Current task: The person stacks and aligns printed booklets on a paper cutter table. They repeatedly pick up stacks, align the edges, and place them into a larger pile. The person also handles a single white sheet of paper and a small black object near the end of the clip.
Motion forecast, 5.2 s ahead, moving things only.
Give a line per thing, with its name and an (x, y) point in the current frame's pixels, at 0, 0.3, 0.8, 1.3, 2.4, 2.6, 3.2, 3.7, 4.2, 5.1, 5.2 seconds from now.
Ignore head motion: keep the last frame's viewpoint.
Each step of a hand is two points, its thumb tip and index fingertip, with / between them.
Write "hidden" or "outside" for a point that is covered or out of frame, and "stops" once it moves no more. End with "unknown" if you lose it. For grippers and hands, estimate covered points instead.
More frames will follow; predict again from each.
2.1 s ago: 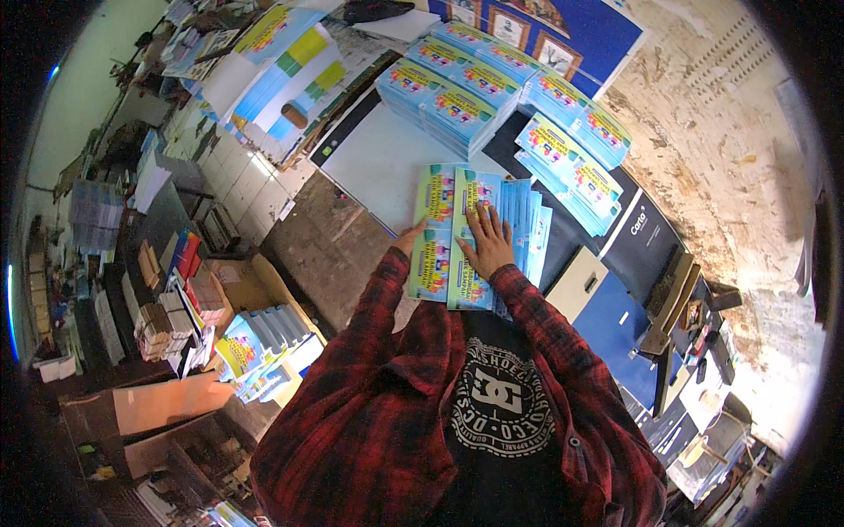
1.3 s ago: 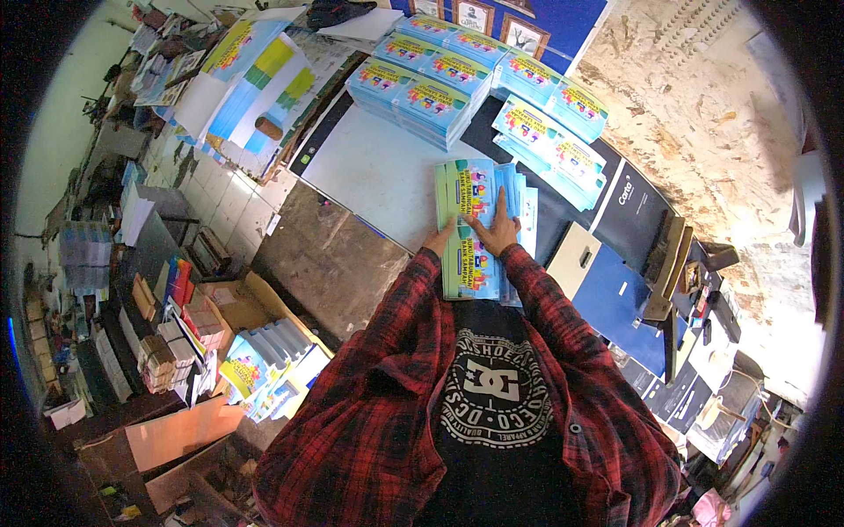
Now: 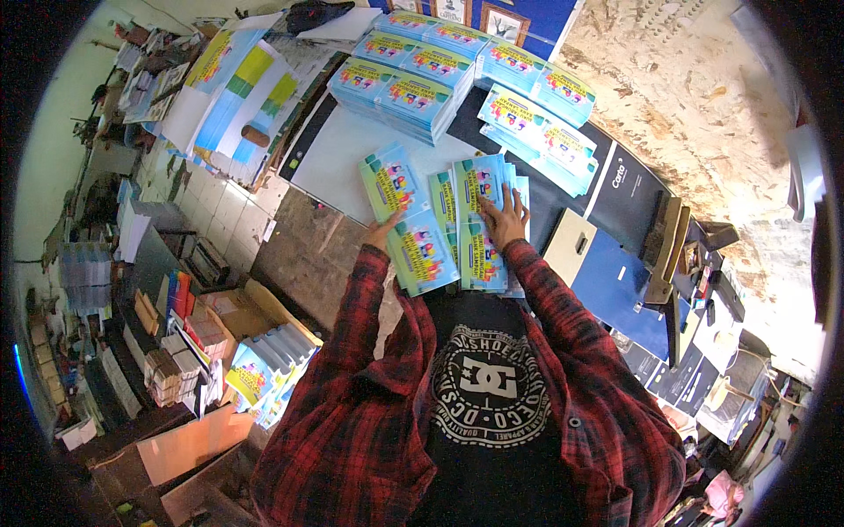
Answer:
large stack of blue printed booklets: (485, 224) (476, 221) (484, 222) (479, 224) (471, 223) (451, 221) (448, 200) (466, 206) (478, 201) stops
left hand: (395, 213)/(400, 209) (465, 211)/(462, 210) (377, 210)/(385, 211) (450, 201)/(457, 212) (448, 225)/(425, 217) (429, 219)/(428, 220) (327, 221)/(324, 216) (442, 234)/(446, 176) (445, 228)/(467, 181) (453, 220)/(463, 178) (456, 218)/(461, 187)
right hand: (483, 214)/(483, 194) (475, 216)/(492, 196) (486, 215)/(494, 196) (480, 217)/(497, 208) (488, 214)/(514, 213) (446, 226)/(476, 203) (454, 215)/(449, 174) (453, 235)/(463, 179) (461, 205)/(484, 169) (460, 245)/(498, 184) (471, 237)/(500, 192)

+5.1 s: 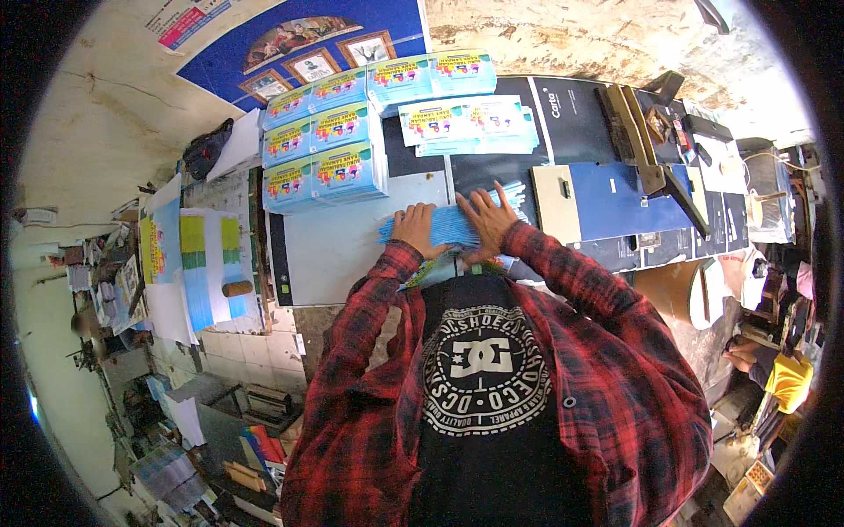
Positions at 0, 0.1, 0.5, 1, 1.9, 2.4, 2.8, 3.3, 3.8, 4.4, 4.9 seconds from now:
large stack of blue printed booklets: (452, 224) (455, 225) (457, 237) (456, 230) (464, 252) (458, 256) (462, 246) (465, 251) (462, 240) stops
left hand: (448, 248)/(431, 207) (449, 245)/(435, 216) (445, 260)/(437, 216) (434, 254)/(429, 219) (414, 276)/(414, 246) (399, 282)/(408, 253) (368, 230)/(398, 224) (421, 280)/(403, 235) (408, 265)/(384, 231) (411, 263)/(399, 235) (398, 256)/(392, 230)
right hand: (468, 266)/(463, 194) (472, 251)/(470, 198) (483, 256)/(470, 211) (485, 248)/(478, 209) (523, 257)/(517, 232) (523, 264)/(515, 237) (548, 207)/(523, 209) (526, 276)/(531, 224) (525, 250)/(531, 215) (518, 254)/(523, 212) (518, 243)/(517, 222)

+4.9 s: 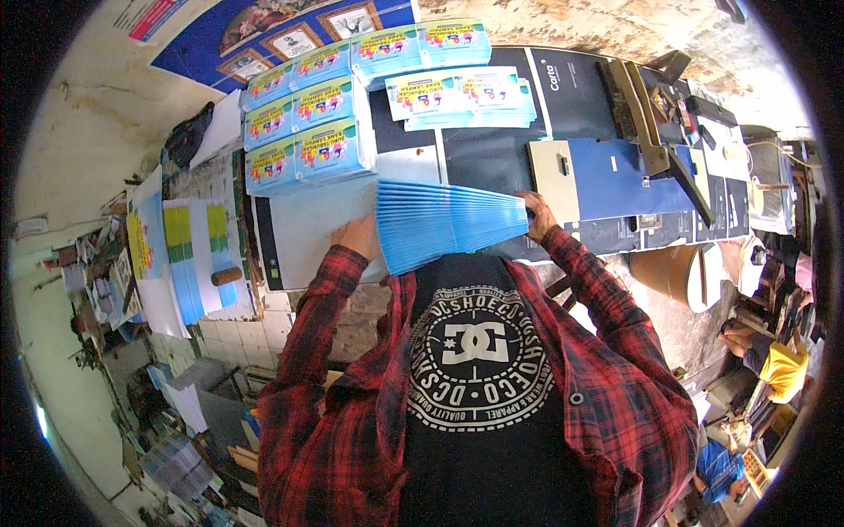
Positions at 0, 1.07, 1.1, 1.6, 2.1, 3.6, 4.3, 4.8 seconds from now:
left hand: (387, 237)/(380, 210) (444, 227)/(437, 191) (443, 227)/(436, 191) (435, 224)/(432, 191) (434, 234)/(431, 190) (409, 238)/(410, 214) stops
right hand: (513, 220)/(512, 198) (530, 211)/(525, 179) (532, 212)/(526, 177) (479, 227)/(471, 177) (458, 236)/(448, 190) (475, 228)/(474, 205) (505, 229)/(508, 199) (518, 229)/(517, 201)

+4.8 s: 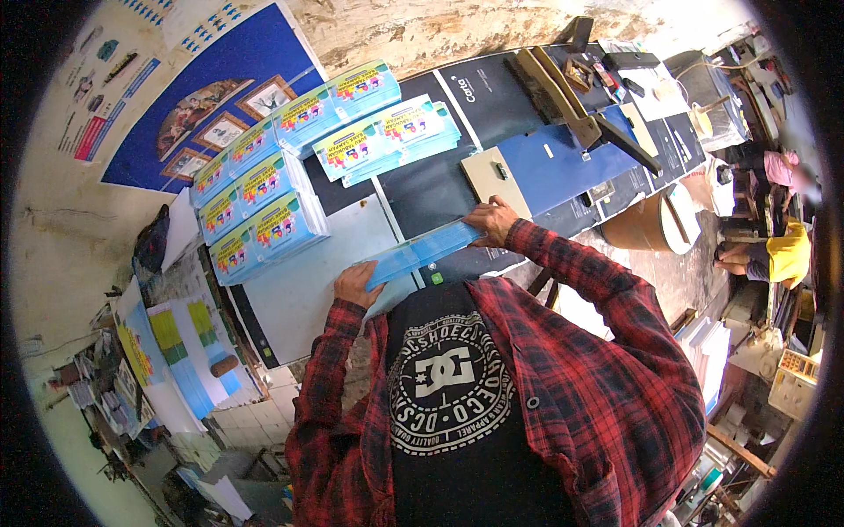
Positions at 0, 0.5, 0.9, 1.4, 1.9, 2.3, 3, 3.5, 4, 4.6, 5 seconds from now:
large stack of blue printed booklets: (422, 250) (425, 252) (419, 256) (416, 249) (409, 231) (412, 247) (419, 238) (388, 264) (393, 274) (397, 279) (405, 279)
small stack of blue printed booklets: (385, 140) (385, 140) (385, 140) (385, 140) (385, 140) (385, 140) (385, 140) (385, 140) (381, 140) (406, 94) (375, 247)
left hand: (384, 285)/(376, 262) (386, 286)/(376, 262) (375, 294)/(364, 271) (370, 287)/(349, 257) (374, 273)/(335, 251) (377, 282)/(338, 257) (379, 275)/(363, 236) (383, 280)/(377, 255) (384, 288)/(376, 264) (389, 302)/(387, 274) (393, 287)/(398, 265)
right hand: (477, 246)/(467, 220) (482, 238)/(468, 218) (484, 239)/(474, 219) (479, 241)/(474, 201) (468, 227)/(472, 189) (473, 237)/(472, 199) (467, 233)/(469, 199) (464, 192)/(448, 178) (392, 137)/(391, 153) (426, 133)/(425, 113) (391, 239)/(378, 232)

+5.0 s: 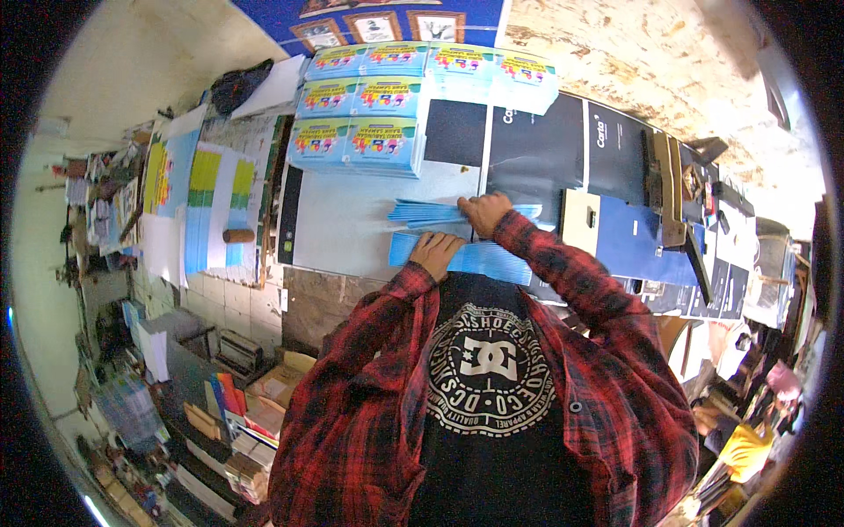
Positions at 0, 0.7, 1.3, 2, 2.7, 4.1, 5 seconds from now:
large stack of blue printed booklets: (460, 257) (463, 249) (465, 246) (465, 240) (467, 245) (480, 234) (475, 232)
left hand: (446, 258)/(462, 242) (432, 210)/(422, 213) (408, 231)/(403, 210) (406, 252)/(391, 213) (401, 265)/(403, 211) (456, 240)/(471, 211) (455, 239)/(475, 211)
right hand: (473, 216)/(465, 203) (502, 230)/(511, 225) (551, 234)/(532, 224) (513, 265)/(540, 229) (518, 264)/(530, 230) (530, 286)/(560, 218) (520, 272)/(530, 235)

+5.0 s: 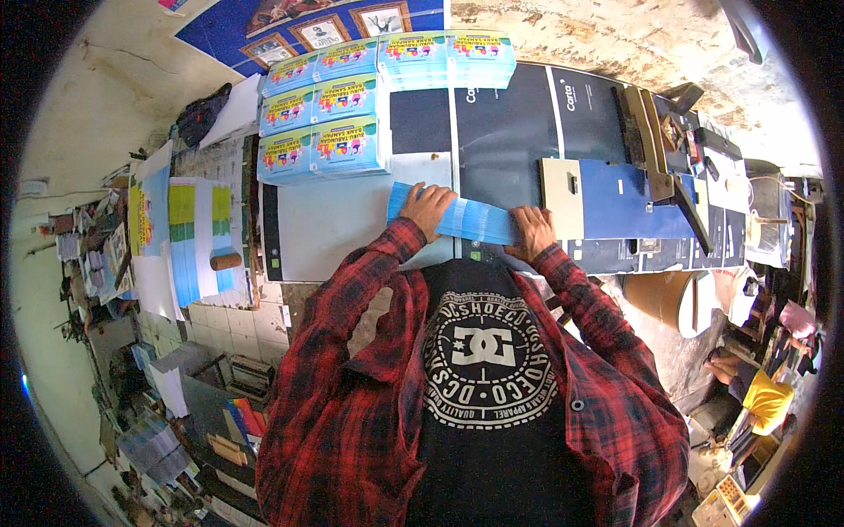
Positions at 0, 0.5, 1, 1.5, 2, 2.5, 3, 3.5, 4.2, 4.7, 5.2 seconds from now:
large stack of blue printed booklets: (456, 216) (459, 227) (457, 232) (459, 230) (458, 233) (458, 231) (458, 233) (457, 234) (456, 237) (455, 233) (450, 232)
small stack of blue printed booklets: hidden hidden (464, 191) (463, 182) (461, 182) (459, 180) (461, 182) (460, 182) (464, 183) (493, 127) (474, 132)
left hand: (437, 227)/(452, 195) (438, 248)/(447, 196) (443, 243)/(446, 197) (446, 239)/(446, 197) (440, 245)/(446, 196) (438, 242)/(444, 196) (441, 242)/(443, 196) (441, 243)/(443, 197) (434, 241)/(438, 209) (434, 244)/(438, 211) (435, 235)/(441, 213)
right hand: (508, 250)/(513, 211) (491, 218)/(507, 211) (491, 210)/(505, 206) (489, 205)/(475, 188) (486, 208)/(476, 190) (483, 208)/(473, 196) (484, 203)/(479, 192) (483, 202)/(480, 192) (471, 193)/(474, 181) (507, 148)/(511, 142) (485, 135)/(475, 135)

